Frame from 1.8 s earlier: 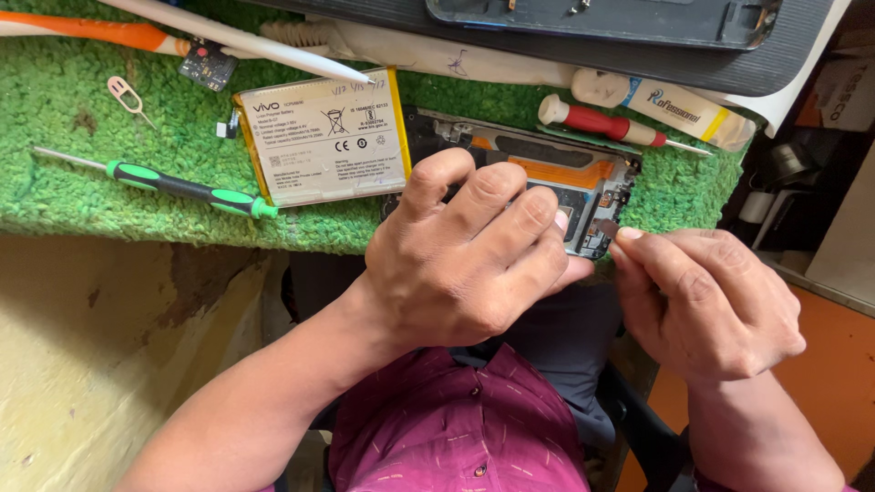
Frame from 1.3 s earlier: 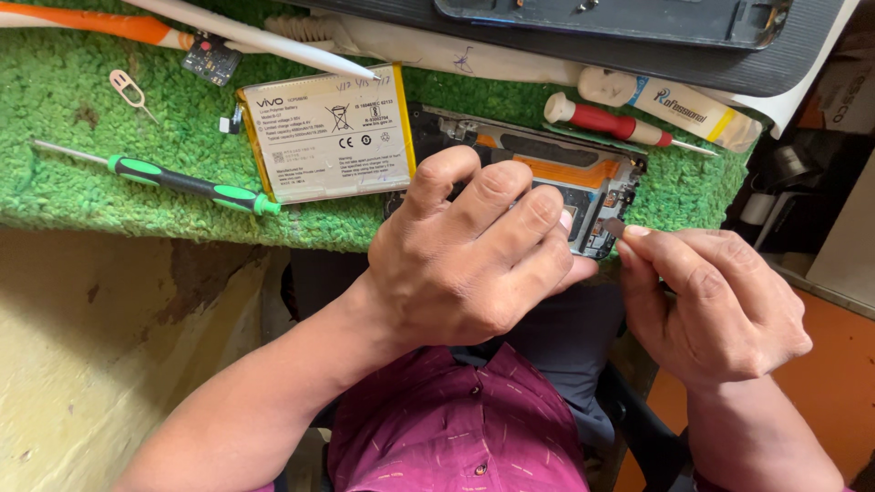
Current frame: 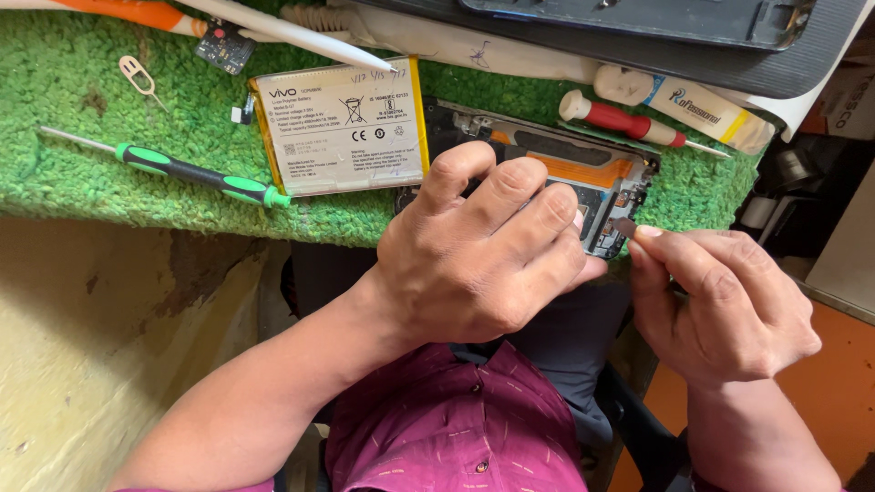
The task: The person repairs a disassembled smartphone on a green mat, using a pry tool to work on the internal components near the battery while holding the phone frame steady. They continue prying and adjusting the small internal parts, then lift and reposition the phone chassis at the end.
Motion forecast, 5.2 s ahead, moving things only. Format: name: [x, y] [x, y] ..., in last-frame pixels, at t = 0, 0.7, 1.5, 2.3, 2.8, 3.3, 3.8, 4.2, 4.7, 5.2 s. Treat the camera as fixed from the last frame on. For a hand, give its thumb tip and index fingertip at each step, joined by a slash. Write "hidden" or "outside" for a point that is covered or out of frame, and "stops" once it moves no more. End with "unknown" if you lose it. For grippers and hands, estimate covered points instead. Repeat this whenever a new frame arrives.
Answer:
small flat metal pry blade: [626, 228] [626, 229] [625, 233] [644, 202] [623, 217] stops
left hand: [587, 262]/[553, 234] [584, 264]/[553, 235] [582, 264]/[553, 236] [584, 260]/[559, 230] [597, 244]/[563, 227] [604, 239]/[565, 227] [605, 240]/[567, 228] [602, 244]/[566, 229] [603, 243]/[574, 228] [601, 242]/[579, 229]
right hand: [645, 233]/[662, 231] [645, 232]/[662, 230] [646, 232]/[662, 234] [656, 217]/[680, 205] [630, 221]/[654, 212] [629, 226]/[650, 214] stops

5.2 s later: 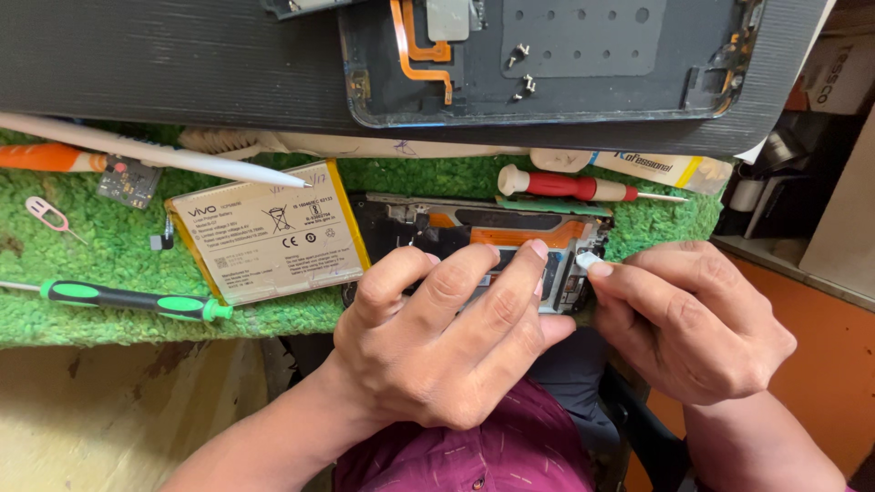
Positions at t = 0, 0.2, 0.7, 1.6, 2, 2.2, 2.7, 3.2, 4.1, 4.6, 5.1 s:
small flat metal pry blade: [587, 260] [589, 261] [586, 263] [583, 258] [585, 263] [584, 259] [593, 259] [599, 258] [601, 242] stops
left hand: [562, 305]/[539, 292] [563, 306]/[533, 291] [562, 304]/[525, 293] [562, 305]/[524, 293] [562, 306]/[522, 295] [563, 305]/[523, 297] [563, 306]/[523, 299] [560, 307]/[523, 298] [585, 402]/[538, 409] [546, 321]/[506, 321] [14, 222]/outside
right hand: [598, 268]/[614, 259] [596, 268]/[615, 261] [599, 266]/[616, 261] [596, 265]/[612, 259] [595, 262]/[611, 259] [598, 260]/[613, 258] [603, 271]/[615, 267] [601, 276]/[619, 268] [608, 252]/[626, 251] stops

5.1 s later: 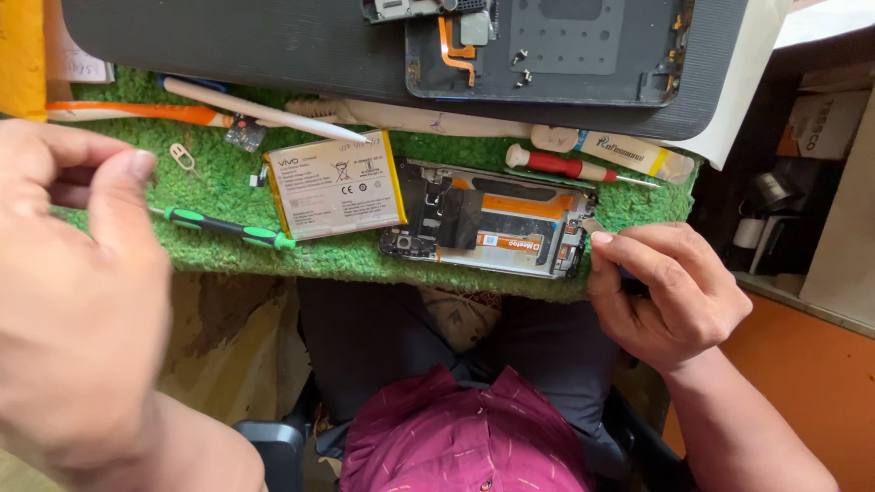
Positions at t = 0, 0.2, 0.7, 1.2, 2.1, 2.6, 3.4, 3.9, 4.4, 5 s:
small flat metal pry blade: [591, 227] [592, 226] [590, 229] [584, 232] [581, 241] [572, 250] stops
SIM ejector pin: [183, 159] [178, 147] [146, 129] [315, 174] [574, 242] [572, 243] [570, 236] stops
left hand: [164, 158]/[146, 172] [185, 170]/[147, 155] [182, 160]/[169, 167] [565, 272]/[592, 241] [555, 278]/[570, 244] [560, 276]/[569, 241] [564, 277]/[574, 248] [563, 274]/[572, 248] [562, 279]/[572, 251] [561, 285]/[572, 252]
right hand: [600, 239]/[609, 231] [600, 241]/[609, 233] [597, 240]/[605, 235] [595, 244]/[600, 236] [594, 255]/[604, 240] [582, 264]/[592, 247] [583, 274]/[590, 249] [580, 267]/[591, 246] stops

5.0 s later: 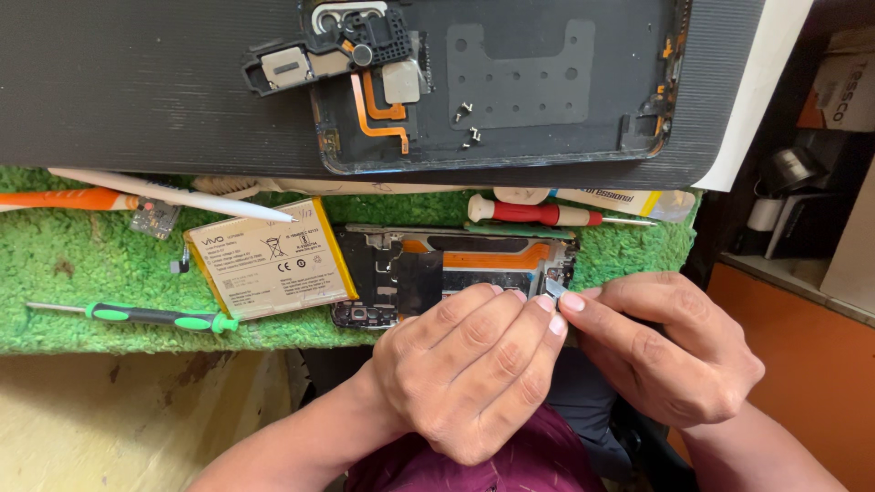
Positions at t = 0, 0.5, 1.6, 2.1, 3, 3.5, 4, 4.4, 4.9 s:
small flat metal pry blade: [555, 288] [556, 291] [556, 290] [557, 291] [559, 291] [561, 292] [587, 300] [565, 290] [560, 285]
right hand: [568, 306]/[580, 290] [575, 302]/[575, 293] [570, 301]/[574, 296] [568, 301]/[574, 299] [570, 300]/[574, 296] [574, 307]/[587, 305] [593, 308]/[612, 307] [575, 305]/[591, 298] [573, 301]/[577, 293]

